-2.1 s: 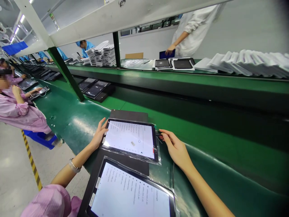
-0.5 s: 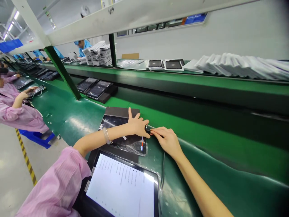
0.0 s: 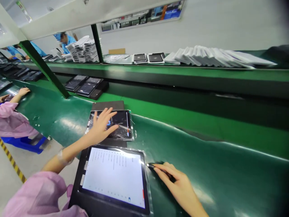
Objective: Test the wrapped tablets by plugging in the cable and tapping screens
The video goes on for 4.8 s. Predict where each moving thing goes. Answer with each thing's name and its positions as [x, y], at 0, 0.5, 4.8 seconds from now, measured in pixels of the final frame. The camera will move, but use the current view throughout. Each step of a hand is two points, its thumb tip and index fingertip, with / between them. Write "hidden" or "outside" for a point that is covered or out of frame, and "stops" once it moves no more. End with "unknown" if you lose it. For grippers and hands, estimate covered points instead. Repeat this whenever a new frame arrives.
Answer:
black cable with plug: [153, 167] [150, 167] outside
wrapped tablet in black folio case: [111, 125] [111, 125] [159, 123]
wrapped tablet in black folio case: [115, 177] [114, 174] [212, 144]
left hand: [117, 126]/[117, 114] [83, 158]/[83, 149] [170, 160]/[170, 161]
right hand: [158, 168]/[153, 166] [151, 169]/[147, 168] outside

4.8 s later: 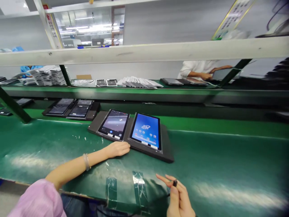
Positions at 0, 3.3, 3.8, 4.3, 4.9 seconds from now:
black cable with plug: [175, 184] [106, 134] [108, 133] [108, 132] [110, 134]
wrapped tablet in black folio case: [114, 124] [142, 108] stops
left hand: [127, 151]/[128, 152] [82, 132]/[77, 117] [80, 117]/[78, 113] [69, 102]/[69, 108] [88, 131]/[84, 114]
right hand: [172, 188]/[163, 180] [105, 135]/[106, 143] [108, 134]/[107, 141] [108, 133]/[107, 140] [110, 135]/[109, 140]

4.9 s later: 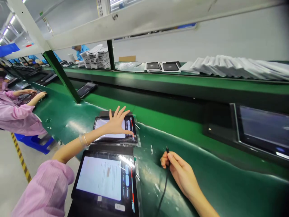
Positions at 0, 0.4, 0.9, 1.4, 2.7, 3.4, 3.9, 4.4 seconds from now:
black cable with plug: [168, 151] [172, 159] [171, 160] [170, 161] [160, 134] [139, 123] stops
left hand: [133, 134]/[130, 110] [132, 191]/[138, 147] [132, 183]/[136, 144] [129, 139]/[130, 127] [129, 174]/[140, 140] [96, 119]/[94, 117] [98, 120]/[95, 116] [119, 123]/[116, 113]
right hand: [168, 153]/[163, 157] [173, 163]/[167, 166] [171, 163]/[166, 166] [171, 165]/[165, 168] [160, 136]/[155, 135] [141, 122]/[139, 123] stops

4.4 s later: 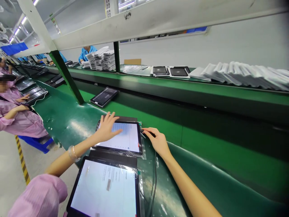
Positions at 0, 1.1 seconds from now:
black cable with plug: [143, 131] [144, 187]
left hand: [123, 130]/[120, 118] [80, 147]/[82, 139]
right hand: [145, 130]/[143, 130] [147, 189]/[144, 188]

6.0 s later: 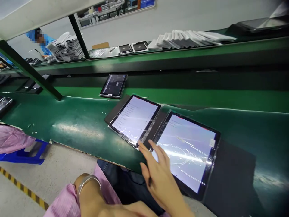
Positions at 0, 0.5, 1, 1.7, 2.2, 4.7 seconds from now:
black cable with plug: [150, 181] [157, 182] hidden hidden outside [151, 115]
wrapped tablet in black folio case: [135, 119] [135, 119] [140, 120] [170, 121] [203, 113] hidden
wrapped black tablet: [114, 86] [114, 86] [114, 86] [114, 86] [114, 86] [108, 121]
right hand: [144, 162]/[139, 147] [151, 165]/[143, 155] [222, 214]/[214, 193] [178, 160]/[174, 144] outside/[270, 186] [154, 116]/[150, 115]

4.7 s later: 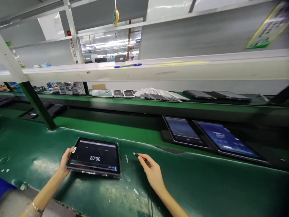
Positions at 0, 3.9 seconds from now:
wrapped black tablet: [95, 157] [90, 167]
left hand: [75, 150]/[77, 148] [70, 155]/[69, 154]
right hand: [139, 157]/[136, 156] [131, 151]/[127, 149]

